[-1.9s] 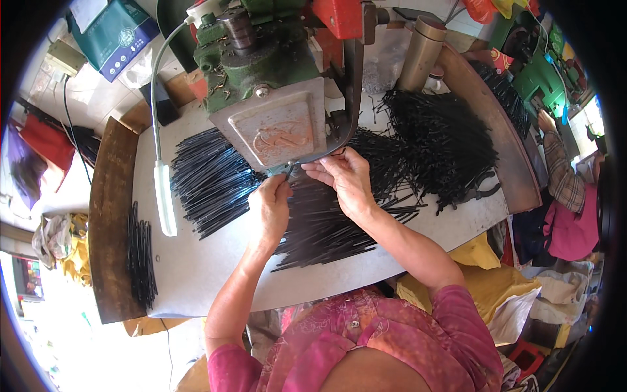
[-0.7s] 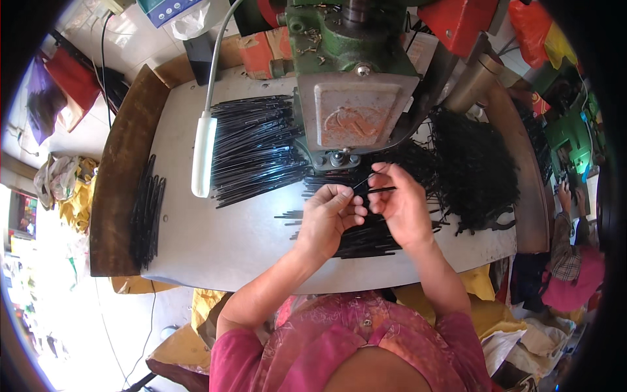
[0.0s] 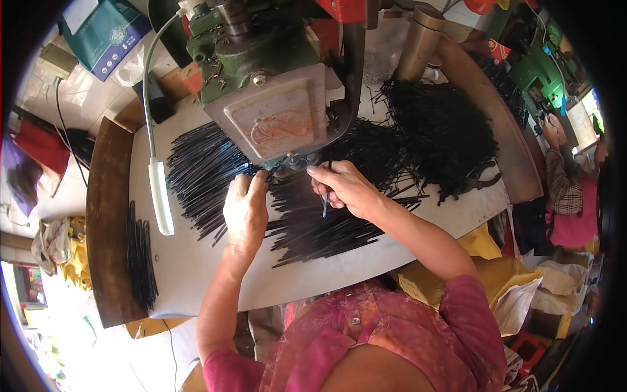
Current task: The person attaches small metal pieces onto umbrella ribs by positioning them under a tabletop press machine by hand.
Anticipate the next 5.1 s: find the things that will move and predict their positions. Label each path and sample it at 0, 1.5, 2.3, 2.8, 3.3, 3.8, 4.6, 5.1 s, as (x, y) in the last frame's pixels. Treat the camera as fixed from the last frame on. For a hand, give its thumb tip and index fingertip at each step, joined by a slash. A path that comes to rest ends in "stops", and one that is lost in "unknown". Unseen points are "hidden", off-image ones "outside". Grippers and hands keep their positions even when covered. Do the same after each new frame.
black folding umbrella rib: (294, 169) (294, 163) (303, 218) (310, 199) (307, 193) (295, 160) (289, 160) (274, 189)
left hand: (262, 188)/(263, 172) (268, 184)/(272, 168) (298, 220)/(303, 231) (303, 217)/(296, 213) (301, 209)/(292, 198) (276, 168)/(287, 177) (267, 163)/(276, 168) (261, 165)/(266, 168)
right hand: (311, 168)/(320, 184) (304, 164)/(310, 176) (316, 184)/(311, 190) (326, 179)/(320, 184) (325, 174)/(320, 176) (327, 137)/(323, 140) (325, 141)/(319, 143) (377, 152)/(375, 144)

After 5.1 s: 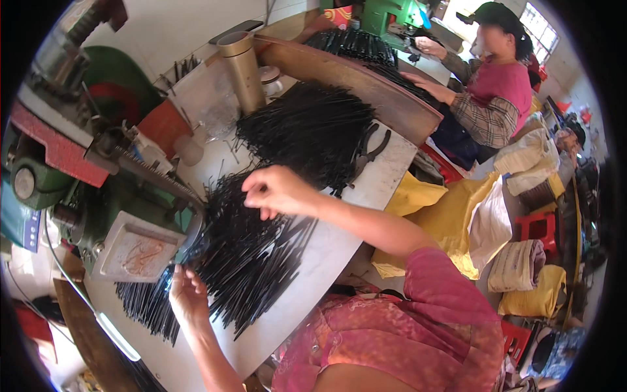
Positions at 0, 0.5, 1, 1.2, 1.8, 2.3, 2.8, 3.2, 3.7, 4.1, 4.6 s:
black folding umbrella rib: (196, 279) (221, 293) (213, 310) (213, 304) (212, 302) (213, 301) (212, 300) (211, 298) (213, 295) (211, 299) (181, 357)
thin black wire rib: hidden hidden hidden hidden hidden hidden (247, 273) (245, 279) (240, 281) (240, 290) hidden
left hand: (174, 268)/(180, 266) (186, 278)/(188, 275) (200, 283)/(199, 284) (204, 277)/(201, 276) (204, 275)/(193, 260) (205, 273)/(193, 258) (203, 270)/(205, 274) (202, 267)/(203, 272) (202, 265)/(203, 269) (200, 264)/(201, 269) (171, 330)/(164, 330)
right hand: (249, 201)/(247, 193) (269, 214)/(265, 212) (246, 236)/(235, 232) (226, 248)/(222, 243) (197, 248)/(204, 252) (199, 249)/(204, 253) (200, 251)/(206, 257) (198, 250)/(208, 259) (197, 252)/(205, 260) (206, 246)/(212, 252) (249, 205)/(248, 206)

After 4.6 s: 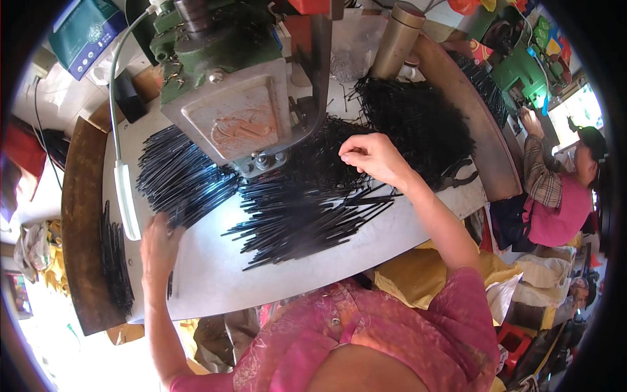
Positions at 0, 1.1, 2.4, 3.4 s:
black folding umbrella rib: (172, 257) (136, 276) stops
black folding umbrella rib: hidden (262, 183) (255, 168) (278, 178)
left hand: (181, 225)/(174, 221) (257, 197)/(256, 193) (248, 186)/(248, 181) (270, 181)/(270, 186)
right hand: (344, 155)/(341, 155) (291, 173)/(291, 172) (292, 142)/(288, 145) (294, 160)/(290, 161)

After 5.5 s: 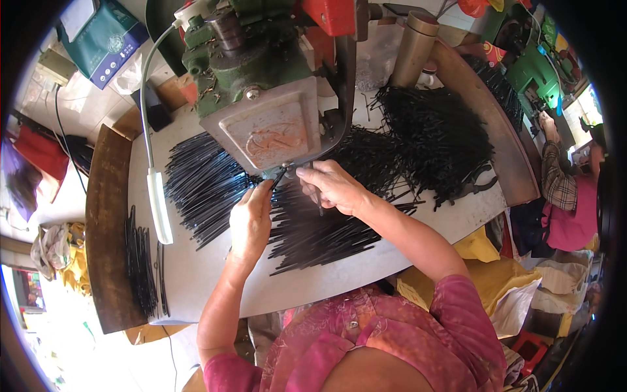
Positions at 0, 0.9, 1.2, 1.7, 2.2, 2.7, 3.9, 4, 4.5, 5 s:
black folding umbrella rib: (287, 171) (281, 223) (297, 182) (287, 170) (287, 169) (286, 170) (281, 227) stops
left hand: (268, 194)/(270, 182) (283, 219)/(288, 230) (288, 216)/(273, 190) (266, 170)/(277, 176) (265, 171)/(278, 176) (267, 173)/(279, 178) (285, 197)/(283, 194) (284, 200)/(281, 191) (289, 203)/(283, 182) (291, 202)/(284, 180)
right hand: (298, 170)/(305, 182) (287, 180)/(290, 191) (314, 163)/(307, 168) (319, 146)/(312, 150) (321, 147)/(312, 152) (320, 147)/(311, 153) (413, 146)/(408, 138) (378, 153)/(374, 146) (300, 171)/(302, 177) (298, 170)/(299, 176)

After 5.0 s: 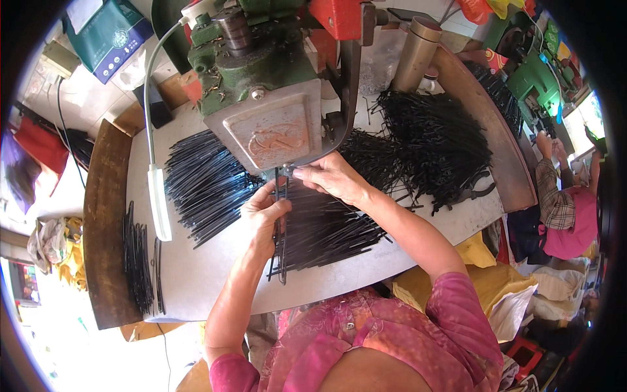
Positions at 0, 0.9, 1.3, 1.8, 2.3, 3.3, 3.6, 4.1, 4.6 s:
thin black wire rib: (348, 207) (327, 225) (320, 228) (308, 233) (299, 234) hidden hidden hidden hidden
left hand: (290, 203)/(284, 180) (290, 189)/(290, 196) (289, 187)/(289, 193) (289, 187)/(279, 187) (288, 188)/(277, 187) (248, 221)/(248, 215) (291, 208)/(290, 198) (285, 208)/(287, 202) (278, 216)/(280, 212)
right hand: (298, 171)/(299, 177) (295, 173)/(295, 184) (292, 171)/(296, 186) (291, 173)/(292, 187) (290, 175)/(291, 188) (353, 169)/(354, 164) (347, 160)/(353, 159) (347, 171)/(351, 169) (369, 192)/(373, 192)

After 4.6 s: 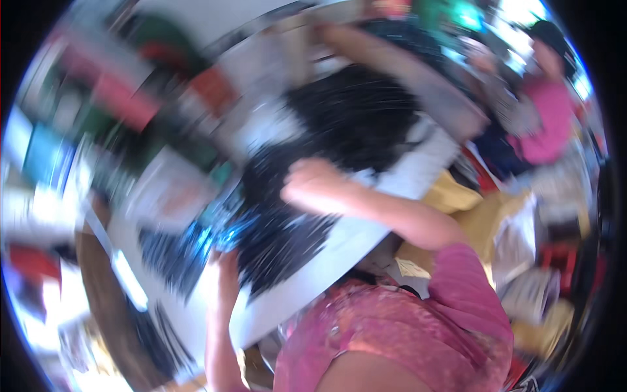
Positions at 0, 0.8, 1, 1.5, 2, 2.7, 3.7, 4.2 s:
black folding umbrella rib: hidden (236, 247) (231, 244) (215, 249) (211, 231) (211, 230) (214, 219) hidden
left hand: (230, 262)/(231, 257) (235, 258)/(236, 252) (236, 257)/(239, 252) (220, 255)/(222, 246) (215, 242)/(211, 231) (213, 240)/(209, 230) (212, 248)/(208, 225) (198, 254)/(195, 254)
right hand: (292, 203)/(296, 200) (236, 232)/(242, 231) (235, 228)/(241, 230) (232, 222)/(237, 225) (227, 220)/(231, 223) (224, 222)/(226, 219) (225, 219)/(227, 220) (211, 231)/(216, 232)

